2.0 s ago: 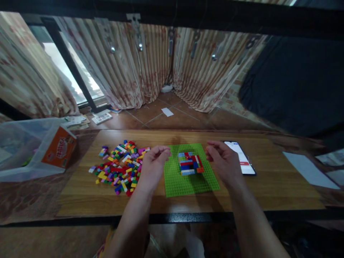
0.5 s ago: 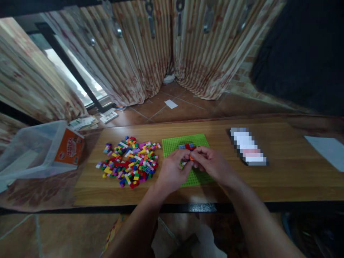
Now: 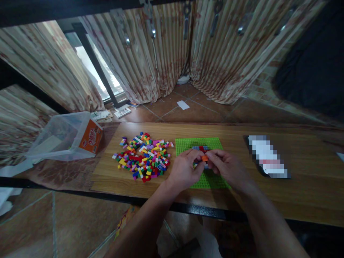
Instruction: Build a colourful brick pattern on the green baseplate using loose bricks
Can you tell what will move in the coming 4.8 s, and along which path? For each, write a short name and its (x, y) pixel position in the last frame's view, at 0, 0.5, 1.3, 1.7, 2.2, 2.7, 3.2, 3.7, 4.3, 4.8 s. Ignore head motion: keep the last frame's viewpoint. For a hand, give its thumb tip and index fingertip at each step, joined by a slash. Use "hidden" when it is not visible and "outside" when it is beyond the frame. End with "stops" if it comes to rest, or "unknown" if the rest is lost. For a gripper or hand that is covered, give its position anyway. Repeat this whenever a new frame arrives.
light blue brick: (160, 167) (160, 167) (160, 167) (160, 167) (160, 167) (160, 167) (160, 167) (160, 167) (174, 155) (188, 144)
left hand: (203, 163)/(206, 162) (204, 167)/(205, 165) (204, 162)/(205, 161) (205, 162)/(205, 162) (205, 162)/(207, 164) (205, 164)/(205, 167) (191, 149)/(195, 150) (149, 134)/(152, 134) (155, 136)/(158, 135) (185, 150)/(185, 141)
right hand: (207, 152)/(207, 162) (218, 146)/(218, 153) (218, 146)/(217, 152) (214, 153)/(216, 147) (209, 158)/(212, 146) (209, 158)/(211, 146) (218, 147)/(219, 143) (160, 172)/(160, 166) (160, 166)/(157, 163) (191, 141)/(189, 143)

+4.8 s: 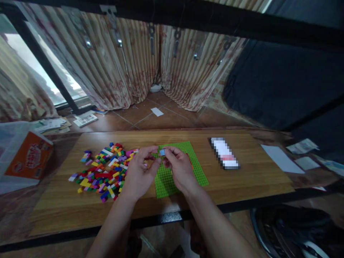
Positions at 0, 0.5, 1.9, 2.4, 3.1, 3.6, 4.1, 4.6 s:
light blue brick: (162, 152) (169, 155) (183, 168) (184, 168) (185, 168) (185, 168) hidden hidden
left hand: (160, 159)/(159, 150) (170, 160)/(170, 157) (183, 171)/(183, 169) (184, 171)/(184, 168) (184, 170)/(182, 167) (184, 170)/(184, 169) (185, 170)/(186, 171) (185, 170)/(185, 174)
right hand: (164, 149)/(163, 151) (172, 150)/(170, 156) (197, 140)/(198, 143) (197, 139)/(198, 144) (187, 168)/(184, 153) (187, 168)/(184, 153) stops

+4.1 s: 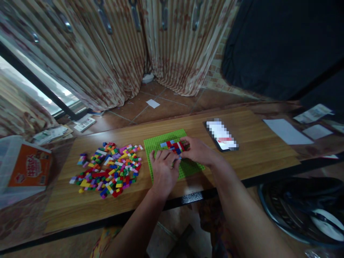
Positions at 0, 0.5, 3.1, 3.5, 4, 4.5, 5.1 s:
small white brick: hidden hidden hidden hidden hidden (124, 146) (154, 143)
magenta brick: hidden hidden hidden hidden hidden (119, 150) (150, 149)
left hand: (178, 159)/(180, 160) (178, 159)/(179, 163) (92, 150)/(94, 150) (116, 154)/(122, 146) (120, 157)/(125, 153) (120, 152)/(122, 151) (154, 152)/(154, 150)
right hand: (181, 156)/(177, 142) (181, 156)/(176, 144) (167, 149)/(166, 146) (167, 150)/(166, 146) (168, 150)/(167, 147) (168, 148)/(168, 146) (156, 143)/(155, 145)

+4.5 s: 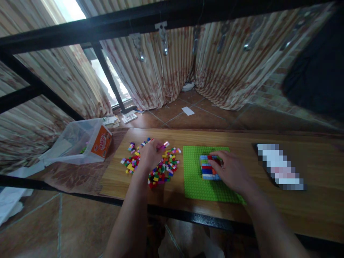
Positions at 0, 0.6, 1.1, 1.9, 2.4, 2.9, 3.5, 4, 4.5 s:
small white brick: (167, 144) (201, 150) (207, 153) (214, 158) (208, 170) (196, 176) hidden hidden (211, 170)
small light pink brick: hidden (199, 153) (200, 153) (194, 150) (195, 151) (191, 149) stops
magenta brick: (162, 147) (196, 154) hidden hidden hidden hidden hidden hidden hidden
left hand: (163, 149)/(164, 148) (201, 158)/(200, 156) (202, 156)/(201, 159) (197, 153)/(194, 160) (198, 154)/(194, 160) (194, 152)/(191, 158) (193, 153)/(191, 159) stops
right hand: (210, 158)/(209, 157) (205, 151)/(201, 152) (202, 154)/(200, 157) (215, 160)/(213, 162) (214, 167)/(212, 170) (205, 169)/(202, 170) (194, 173)/(194, 177) (212, 167)/(211, 168) (212, 168)/(213, 170)

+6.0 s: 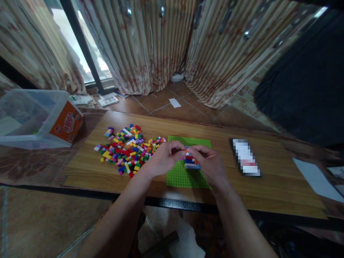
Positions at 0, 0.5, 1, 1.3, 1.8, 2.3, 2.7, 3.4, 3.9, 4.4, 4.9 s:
small light pink brick: (187, 150) (187, 152) (192, 158) (191, 160) (191, 160) hidden hidden hidden hidden hidden hidden
small white brick: hidden hidden (181, 149) (181, 150) (182, 150) (183, 152) (186, 150) (195, 160) (193, 160) (193, 162) hidden
small orange brick: hidden (184, 155) (180, 146) (181, 147) (181, 148) (182, 149) (182, 147) (181, 144) (182, 145) (183, 147) (183, 149)
left hand: (188, 154)/(187, 156) (185, 154)/(187, 157) (180, 148)/(180, 151) (180, 149)/(181, 152) (181, 150)/(181, 153) (182, 152)/(183, 154) (187, 153)/(187, 155) (183, 149)/(183, 150) (182, 149)/(183, 150) (183, 150)/(183, 151) (182, 152)/(184, 154)
right hand: (189, 150)/(188, 152) (190, 151)/(189, 152) (193, 158)/(192, 159) (191, 159)/(192, 161) (191, 159)/(194, 161) (194, 153)/(193, 154) (188, 152)/(187, 154) (196, 158)/(196, 160) (194, 161)/(194, 163) (194, 161)/(194, 163) (197, 157)/(197, 160)

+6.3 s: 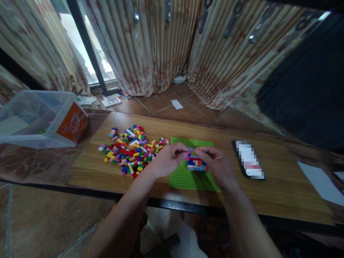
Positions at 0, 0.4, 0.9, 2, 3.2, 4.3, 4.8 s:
small orange brick: (195, 151) (193, 160) (191, 161) hidden hidden hidden (193, 162)
magenta brick: (189, 153) (184, 150) (184, 150) (188, 154) (182, 148) (182, 149) (185, 154)
left hand: (189, 155)/(189, 158) (184, 151)/(184, 154) (184, 151)/(184, 155) (191, 156)/(191, 156) (187, 150)/(184, 149) (186, 151)/(184, 152) (190, 156)/(187, 158)
right hand: (197, 151)/(194, 153) (193, 160)/(193, 161) (192, 160)/(192, 161) (192, 155)/(191, 156) (195, 158)/(195, 158) (190, 160)/(189, 163) (197, 153)/(193, 154)

